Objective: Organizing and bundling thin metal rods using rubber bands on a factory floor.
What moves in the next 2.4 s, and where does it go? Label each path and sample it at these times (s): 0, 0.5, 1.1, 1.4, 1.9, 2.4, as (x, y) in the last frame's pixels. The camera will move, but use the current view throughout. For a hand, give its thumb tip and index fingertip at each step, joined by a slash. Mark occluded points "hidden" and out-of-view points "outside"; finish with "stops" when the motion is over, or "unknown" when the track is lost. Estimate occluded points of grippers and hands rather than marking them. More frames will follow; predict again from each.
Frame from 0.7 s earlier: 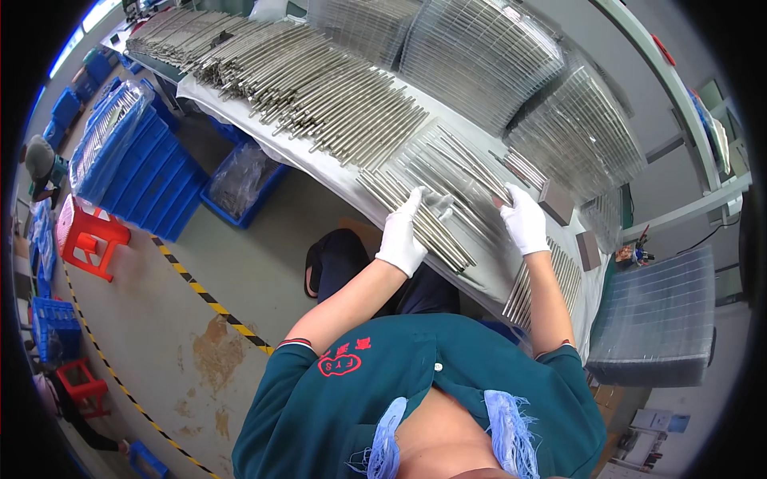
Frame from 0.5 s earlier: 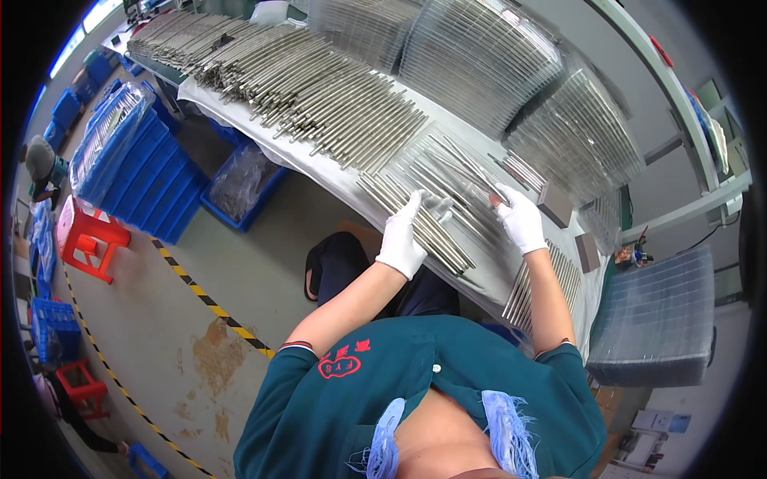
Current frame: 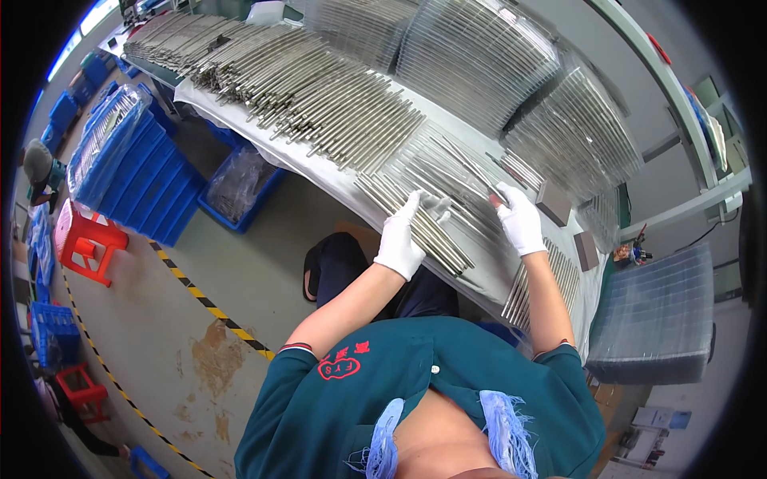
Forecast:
small bunch of metal rods: hidden hidden hidden (435, 201) (490, 163) (505, 170)
right hand: (493, 198)/(499, 185) (488, 191)/(487, 178) (442, 241)/(456, 254) (458, 221)/(471, 221) (503, 184)/(512, 177) (498, 175)/(501, 167)

